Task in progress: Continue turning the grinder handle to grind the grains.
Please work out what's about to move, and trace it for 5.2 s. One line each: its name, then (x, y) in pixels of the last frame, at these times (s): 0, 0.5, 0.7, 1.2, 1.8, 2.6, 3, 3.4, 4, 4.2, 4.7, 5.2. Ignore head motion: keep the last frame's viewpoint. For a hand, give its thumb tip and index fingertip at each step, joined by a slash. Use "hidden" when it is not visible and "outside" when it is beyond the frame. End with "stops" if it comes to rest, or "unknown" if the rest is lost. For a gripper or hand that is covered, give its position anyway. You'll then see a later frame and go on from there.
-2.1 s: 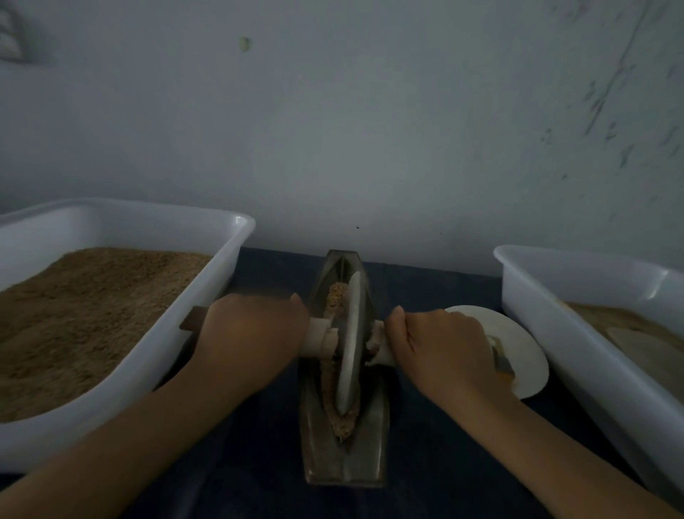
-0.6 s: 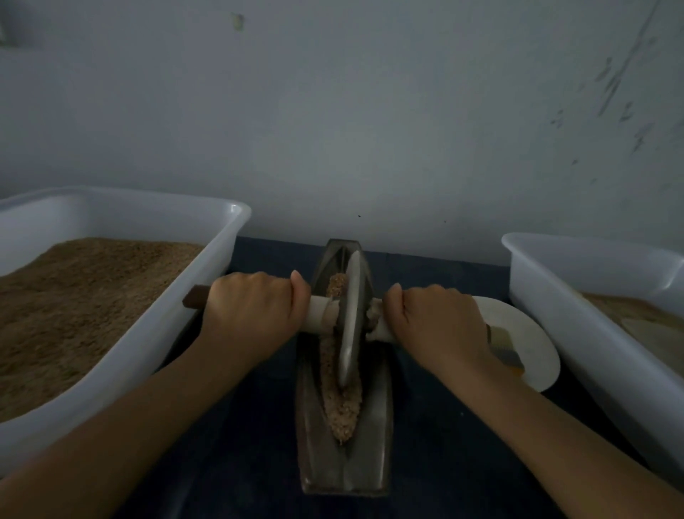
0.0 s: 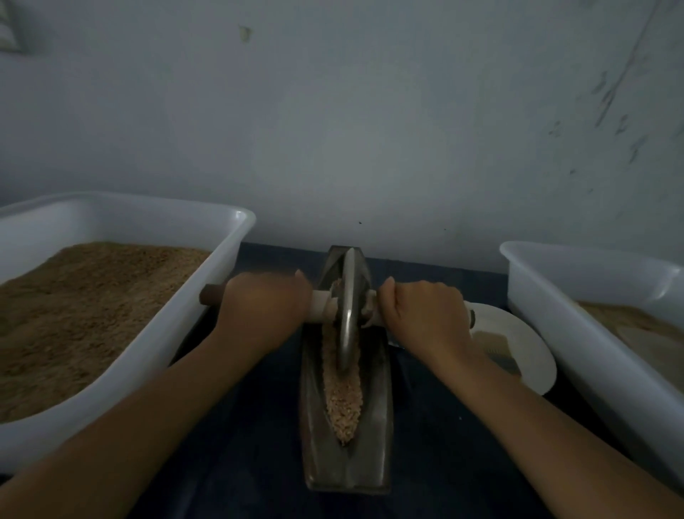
metal grinding wheel with wooden handle: (348, 308) (352, 327) (349, 304) (349, 305) (349, 316) (348, 330) (350, 312) (350, 288) (351, 336) (350, 312) (347, 293) (353, 338)
left hand: (256, 329)/(277, 280) (237, 357)/(267, 294) (268, 298)/(280, 277) (261, 326)/(275, 278) (253, 327)/(274, 275) (285, 314)/(302, 266) (254, 323)/(272, 278) (268, 299)/(277, 260) (273, 342)/(293, 276) (257, 315)/(274, 280) (256, 314)/(272, 273) (287, 329)/(311, 275)
right hand: (388, 278)/(406, 318) (396, 293)/(415, 341) (392, 276)/(408, 319) (389, 275)/(403, 309) (392, 284)/(411, 329) (390, 294)/(414, 345) (388, 279)/(406, 324) (385, 266)/(399, 292) (395, 299)/(413, 351) (390, 282)/(409, 327) (384, 266)/(396, 297) (398, 302)/(418, 355)

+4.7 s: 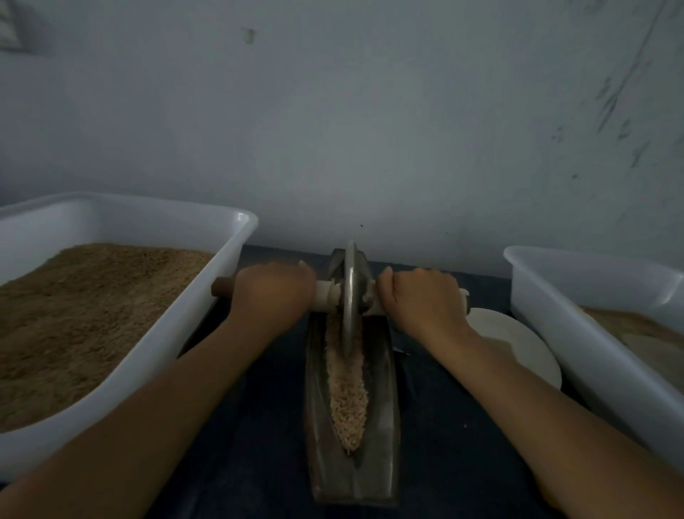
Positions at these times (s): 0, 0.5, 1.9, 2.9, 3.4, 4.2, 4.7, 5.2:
metal grinding wheel with wooden handle: (351, 297) (358, 344) (355, 320) (358, 346) (354, 292) (353, 339) (351, 287) (353, 336)
left hand: (259, 318)/(275, 276) (290, 334)/(315, 279) (251, 337)/(275, 288) (294, 339)/(320, 283) (287, 286)/(293, 249) (262, 350)/(282, 288) (275, 283)/(283, 267) (262, 355)/(282, 290)
right hand: (388, 270)/(400, 302) (404, 308)/(424, 362) (395, 287)/(415, 334) (405, 311)/(421, 360) (391, 264)/(402, 297) (398, 297)/(421, 353) (385, 257)/(395, 292) (399, 295)/(421, 351)

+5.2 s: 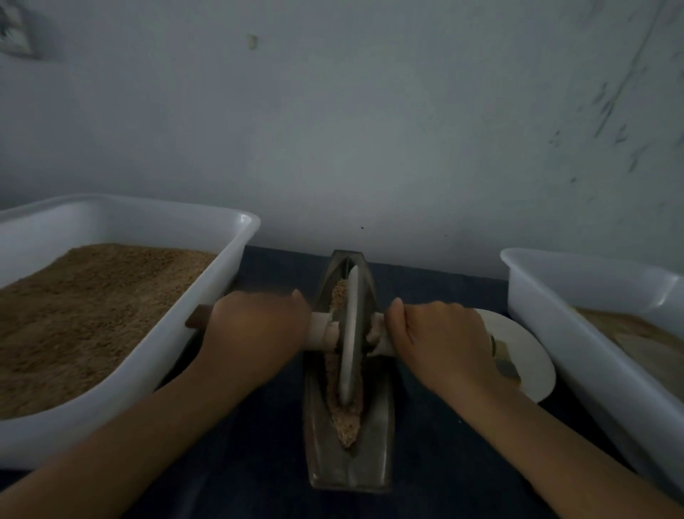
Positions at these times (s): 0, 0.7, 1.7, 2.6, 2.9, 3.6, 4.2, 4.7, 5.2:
metal grinding wheel with wooden handle: (351, 334) (354, 291) (351, 313) (351, 344) (350, 311) (352, 334) (352, 301) (351, 313) (348, 329)
left hand: (262, 352)/(282, 289) (288, 272)/(297, 242) (256, 325)/(275, 284) (291, 334)/(309, 273) (263, 303)/(278, 282) (296, 326)/(312, 278) (263, 304)/(279, 274) (263, 333)/(278, 284) (252, 345)/(273, 296)
right hand: (395, 294)/(417, 348) (393, 270)/(401, 293) (393, 280)/(411, 319) (399, 311)/(418, 355) (392, 281)/(408, 316) (397, 301)/(419, 346) (392, 272)/(407, 308) (393, 284)/(411, 325) (392, 291)/(414, 337)

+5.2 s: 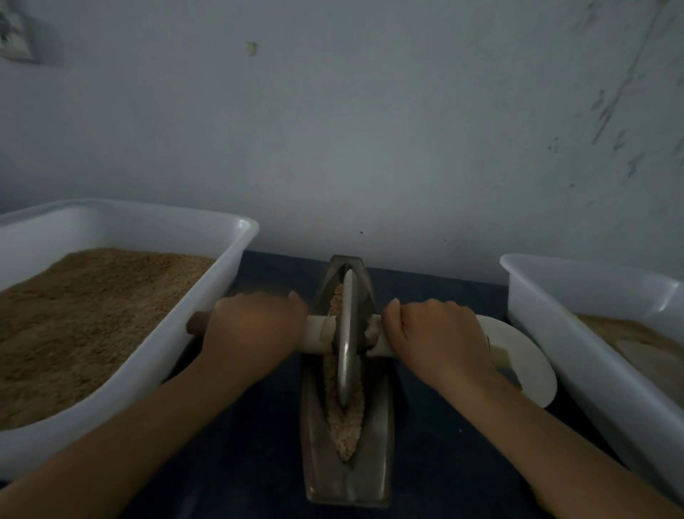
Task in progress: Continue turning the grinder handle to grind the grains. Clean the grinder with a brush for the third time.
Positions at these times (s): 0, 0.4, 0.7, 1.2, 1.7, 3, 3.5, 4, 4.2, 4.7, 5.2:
metal grinding wheel with wooden handle: (347, 336) (352, 293) (349, 315) (349, 344) (349, 288) (347, 299) stops
orange-handled brush: (509, 376) (509, 376) (509, 376) (509, 376) (509, 376) (509, 376) (509, 376) (529, 302) (415, 334) (373, 335) (365, 352)
left hand: (250, 352)/(271, 303) (267, 305)/(280, 267) (270, 322)/(284, 275) (242, 373)/(270, 304) (282, 295)/(290, 253) (266, 310)/(278, 265) (296, 284)/(305, 246) (295, 276)/(304, 246) (297, 280)/(308, 245) (296, 278)/(303, 250) (299, 274)/(304, 255)
right hand: (392, 298)/(414, 345) (389, 266)/(398, 302) (391, 287)/(409, 324) (395, 307)/(417, 357) (387, 267)/(397, 301) (388, 247)/(398, 273) (512, 470)/(493, 443) (574, 194)/(550, 246) (411, 237)/(413, 271) (367, 261)/(373, 289) (351, 277)/(363, 308)

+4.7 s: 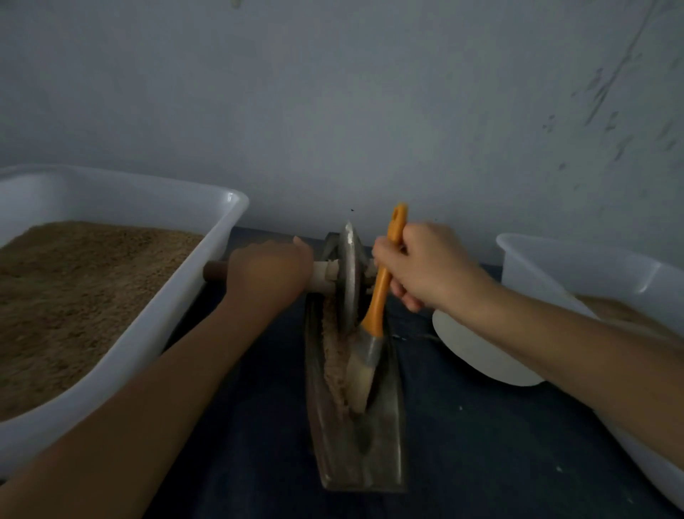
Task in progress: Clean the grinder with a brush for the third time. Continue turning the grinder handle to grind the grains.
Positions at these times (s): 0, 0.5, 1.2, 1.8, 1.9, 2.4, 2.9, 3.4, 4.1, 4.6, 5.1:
metal grinding wheel with wooden handle: (349, 277) (347, 277) (350, 281) (349, 320) (349, 325) (351, 323) (351, 323) (349, 322) (349, 321) (351, 321) (355, 290)
orange-handled brush: (375, 315) (367, 331) (452, 252) (425, 213) (397, 216) (374, 255) (376, 261) (486, 215) (547, 393) (556, 364) (556, 364)
left hand: (292, 255)/(299, 225) (296, 251)/(300, 231) (288, 260)/(299, 227) (290, 298)/(285, 308) (290, 302)/(287, 313) (287, 295)/(285, 313) (286, 294)/(284, 313) (286, 298)/(283, 315) (287, 303)/(282, 314) (294, 297)/(286, 314) (284, 293)/(302, 233)
right hand: (372, 237)/(379, 267) (355, 255)/(369, 287) (491, 184)/(479, 212) (443, 186)/(434, 207) (406, 191)/(398, 214) (377, 226)/(378, 248) (377, 232)/(380, 255) (499, 200)/(484, 210) (522, 412)/(490, 370) (390, 342)/(383, 299) (389, 266)/(394, 291)

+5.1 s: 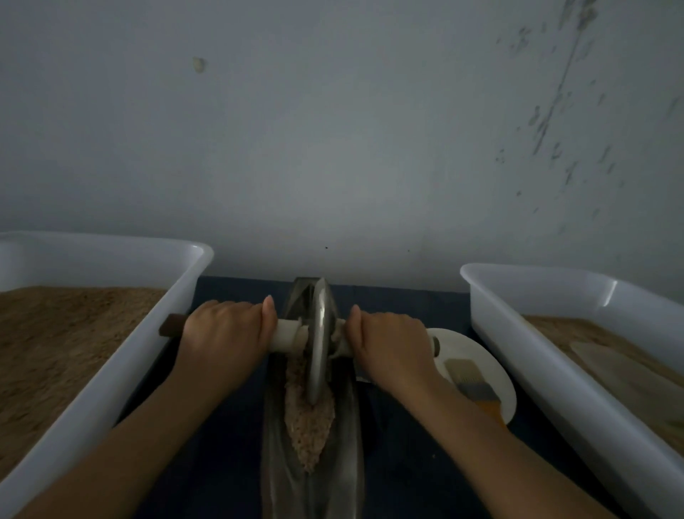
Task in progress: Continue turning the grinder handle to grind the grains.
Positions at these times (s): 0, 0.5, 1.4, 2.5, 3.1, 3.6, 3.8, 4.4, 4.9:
metal grinding wheel with wooden handle: (320, 338) (315, 351) (317, 325) (318, 329) (321, 378) (317, 346) (318, 322) (318, 381) (315, 332)
left hand: (248, 347)/(263, 285) (235, 374)/(249, 305) (264, 315)/(281, 267) (247, 334)/(264, 276) (230, 398)/(234, 359) (206, 369)/(232, 313) (256, 314)/(272, 263) (260, 357)/(214, 378) (214, 359)/(233, 301)
right hand: (351, 311)/(360, 335) (347, 322)/(366, 358) (351, 293)/(354, 312) (353, 301)/(360, 318) (363, 341)/(383, 381) (356, 313)/(376, 356) (355, 294)/(365, 321) (366, 342)/(383, 386) (354, 299)/(364, 328)

